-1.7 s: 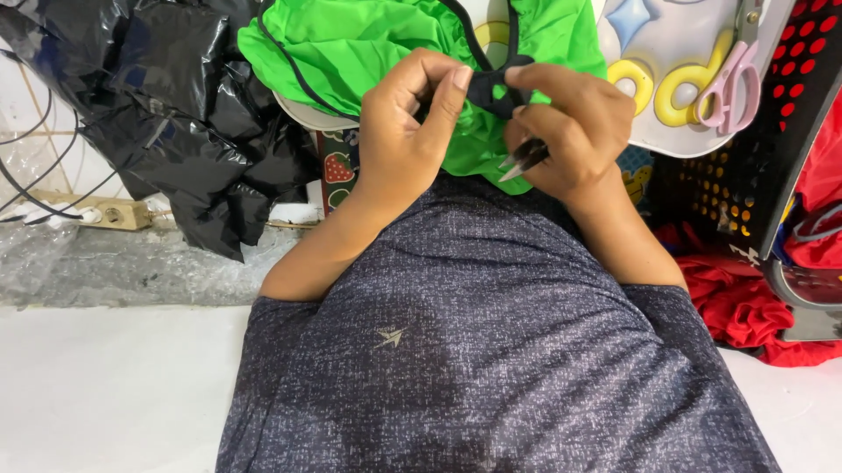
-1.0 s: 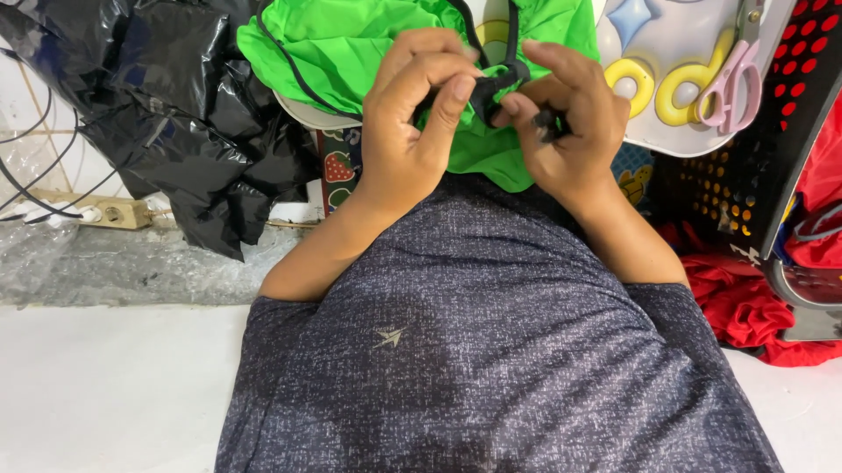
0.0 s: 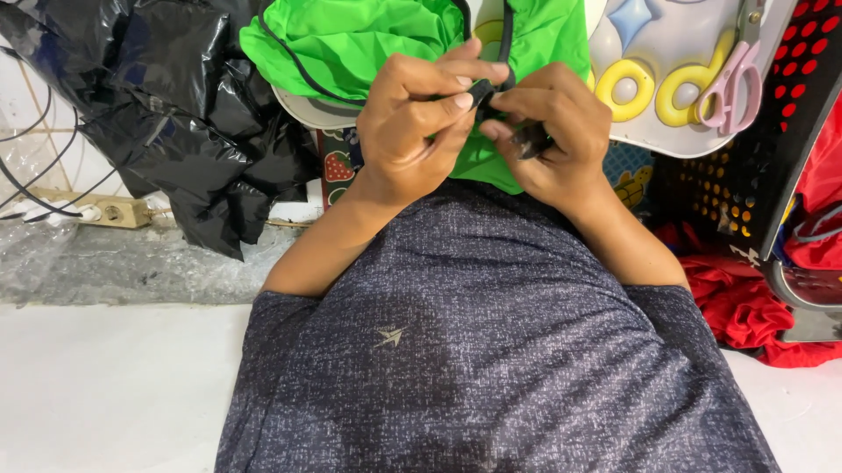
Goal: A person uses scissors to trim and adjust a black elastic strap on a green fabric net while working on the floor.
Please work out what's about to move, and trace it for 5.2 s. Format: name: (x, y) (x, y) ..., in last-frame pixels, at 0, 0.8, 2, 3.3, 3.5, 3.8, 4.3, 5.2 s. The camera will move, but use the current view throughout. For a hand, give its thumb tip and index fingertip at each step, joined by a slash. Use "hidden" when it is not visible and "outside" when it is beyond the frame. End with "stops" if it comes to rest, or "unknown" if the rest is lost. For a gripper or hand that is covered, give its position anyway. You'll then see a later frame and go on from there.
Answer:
small black thread snips: (531, 139) (524, 110) (519, 119) (520, 115) (517, 115) (519, 101) (538, 117) (523, 114)
left hand: (481, 98)/(468, 110) (468, 103)/(456, 115) (472, 109)/(455, 121) (473, 111)/(454, 120) (474, 111)/(451, 121) (484, 109)/(465, 89) (496, 110)/(485, 95) (494, 121)/(476, 99)
right hand: (482, 121)/(499, 101) (521, 121)/(525, 93) (516, 125)/(524, 105) (522, 130)/(524, 100) (524, 125)/(526, 102) (527, 120)/(530, 85) (503, 120)/(515, 101) (513, 128)/(512, 97)

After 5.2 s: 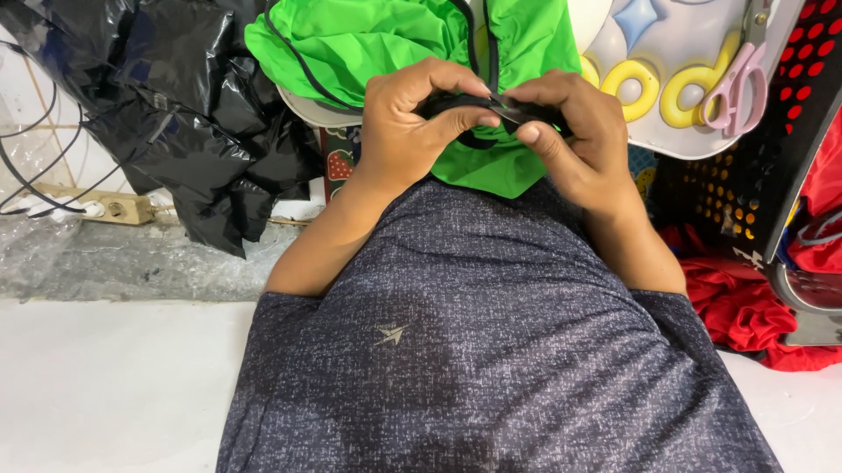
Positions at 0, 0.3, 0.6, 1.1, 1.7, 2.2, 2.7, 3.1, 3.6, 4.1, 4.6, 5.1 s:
green fabric cover with black elastic trim: (414, 46) (414, 49) (416, 49) (417, 49) (416, 50) (416, 48) (424, 44) (425, 46) (424, 47) (453, 64) (464, 78) (457, 90)
small black thread snips: (529, 114) (529, 119) (529, 123) (522, 122) (529, 118) (548, 94) (563, 111) (576, 105) (579, 95) (547, 139) (555, 148) (518, 157)
left hand: (500, 121)/(482, 98) (501, 130)/(486, 106) (500, 133)/(485, 109) (494, 130)/(480, 106) (496, 132)/(481, 108) (495, 129)/(481, 107) (494, 109)/(490, 96) (485, 89)/(493, 100) (481, 94)/(496, 95) (470, 110)/(477, 104) (452, 105)/(434, 97) (430, 74)/(438, 60)
right hand: (519, 128)/(518, 97) (516, 133)/(518, 105) (514, 133)/(517, 110) (511, 139)/(515, 109) (519, 134)/(524, 104) (538, 112)/(547, 76) (507, 116)/(525, 85) (530, 93)/(539, 87) (529, 85)/(541, 76) (503, 124)/(518, 104) (488, 119)/(535, 99) (490, 122)/(506, 111)

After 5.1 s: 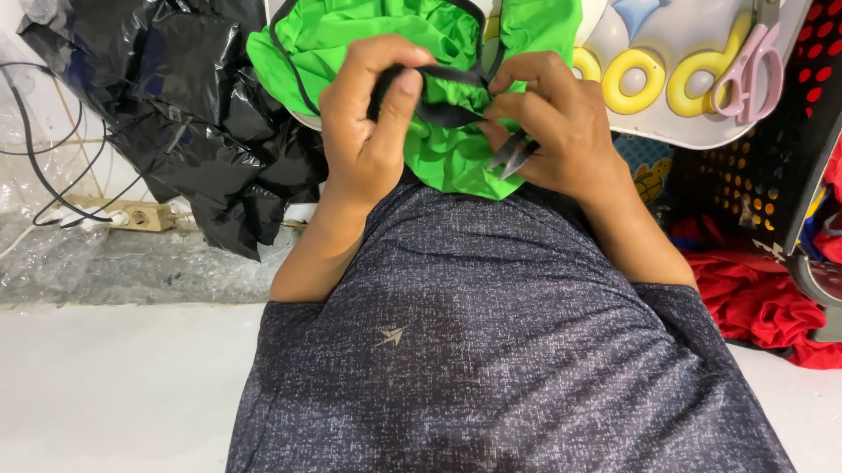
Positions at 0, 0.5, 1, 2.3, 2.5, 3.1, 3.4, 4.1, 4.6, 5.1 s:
green fabric cover with black elastic trim: (447, 89) (417, 53) (439, 112) (505, 73) (502, 63) (480, 36) (467, 45) (492, 3) outside (416, 69)
small black thread snips: (514, 154) (555, 57) (564, 98) (725, 141) (710, 136) (736, 42) (766, 24) (711, 21) (670, 63) (746, 58)
left hand: (416, 75)/(423, 61) (467, 122)/(459, 109) (397, 74)/(391, 56) outside outside outside outside outside (466, 35)/(457, 37) (363, 12)/(360, 15)
right hand: (486, 119)/(500, 108) (511, 38)/(525, 27) (502, 109)/(521, 90) (797, 42)/(789, 48) (794, 15)/(768, 50) (661, 32)/(665, 43) (698, 24)/(694, 39) (647, 28)/(652, 10) (602, 75)/(597, 70) (663, 63)/(673, 50)

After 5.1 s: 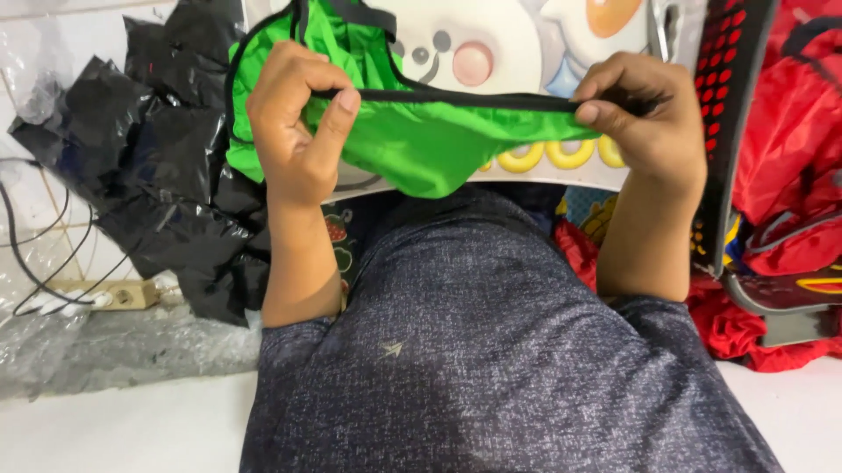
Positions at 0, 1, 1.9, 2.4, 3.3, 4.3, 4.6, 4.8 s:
green fabric cover with black elastic trim: (395, 131) (363, 58) (459, 107) (483, 108) (490, 105) (484, 103) stops
small black thread snips: (637, 105) (605, 107) (668, 82) (696, 67) (644, 132) (665, 83) (670, 81) (678, 79)
left hand: (355, 96)/(352, 98) (466, 110)/(464, 104) (445, 64)/(441, 65) (431, 60)/(428, 52) (372, 62)/(363, 79) (365, 92)/(365, 86) (362, 100)/(363, 91) (362, 100)/(364, 91)
right hand: (580, 113)/(586, 103) (540, 120)/(544, 102) (597, 86)/(612, 76) (619, 79)/(618, 50) (651, 71)/(664, 87) (608, 80)/(615, 82) (612, 78)/(618, 82) (621, 73)/(626, 72)

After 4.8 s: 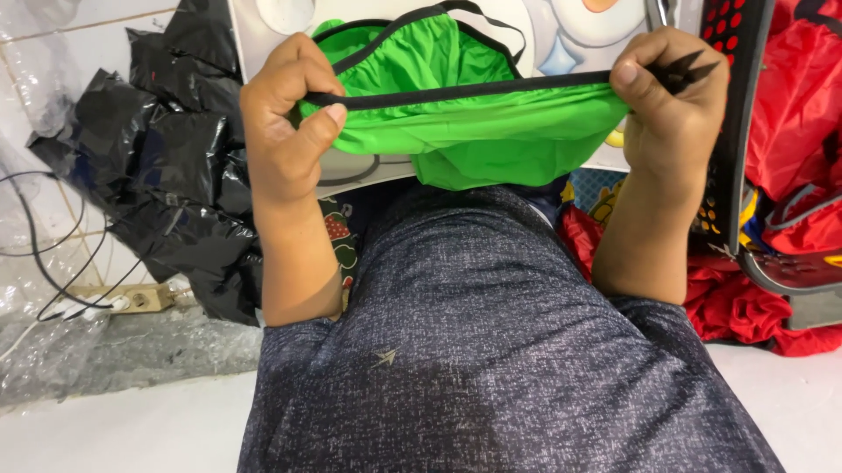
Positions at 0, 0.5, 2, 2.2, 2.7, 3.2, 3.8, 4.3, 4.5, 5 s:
green fabric cover with black elastic trim: (467, 114) (468, 108) (457, 75) (450, 91) (463, 89) (460, 98) (430, 112) (419, 101) (431, 94) (419, 135)
small black thread snips: (684, 74) (709, 62) (738, 20) (613, 93) (616, 140) (621, 144) (642, 78) (550, 94) (509, 86) (542, 81)
left hand: (339, 116)/(342, 106) (338, 117)/(334, 107) (304, 39)/(274, 18) (321, 72)/(303, 61) (265, 108)/(258, 143) (269, 106)/(277, 124) (248, 128)/(250, 126) (311, 78)/(305, 68) (443, 107)/(413, 31) (398, 110)/(386, 107)
right hand: (620, 69)/(626, 68) (644, 54)/(652, 57) (594, 24)/(636, 12) (549, 68)/(574, 52) (614, 67)/(632, 85) (604, 93)/(623, 83) (588, 71)/(593, 76) (503, 100)/(510, 97) (460, 93)/(467, 87) (506, 100)/(491, 89)

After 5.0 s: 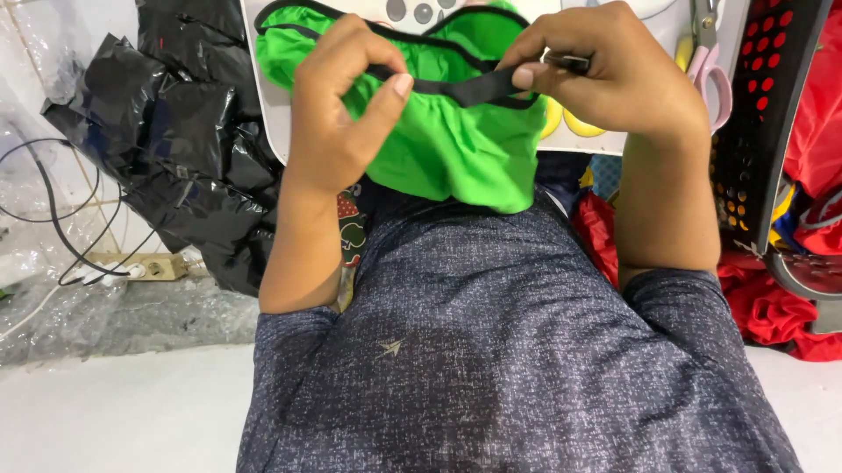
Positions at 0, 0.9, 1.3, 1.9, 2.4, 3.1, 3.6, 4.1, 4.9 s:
green fabric cover with black elastic trim: (434, 116) (417, 99) (414, 80) (415, 67) (416, 65) (405, 60) (404, 64) stops
small black thread snips: (568, 62) (489, 170) (533, 133) (497, 96) (480, 102) (493, 95) (487, 107) (478, 111) (477, 117)
left hand: (413, 88)/(401, 84) (411, 72)/(391, 75) (433, 98)/(388, 93) (446, 112)/(402, 106) (448, 116)/(407, 116) (444, 108)/(406, 114) (436, 99)/(426, 123) (437, 103)/(432, 130) (430, 102)/(426, 140)
right hand: (528, 81)/(513, 69) (463, 120)/(457, 107) (478, 120)/(503, 83) (492, 109)/(505, 82) (482, 109)/(491, 91) (493, 108)/(505, 85) (487, 123)/(499, 91) (486, 122)/(493, 102) (485, 131)/(496, 104)

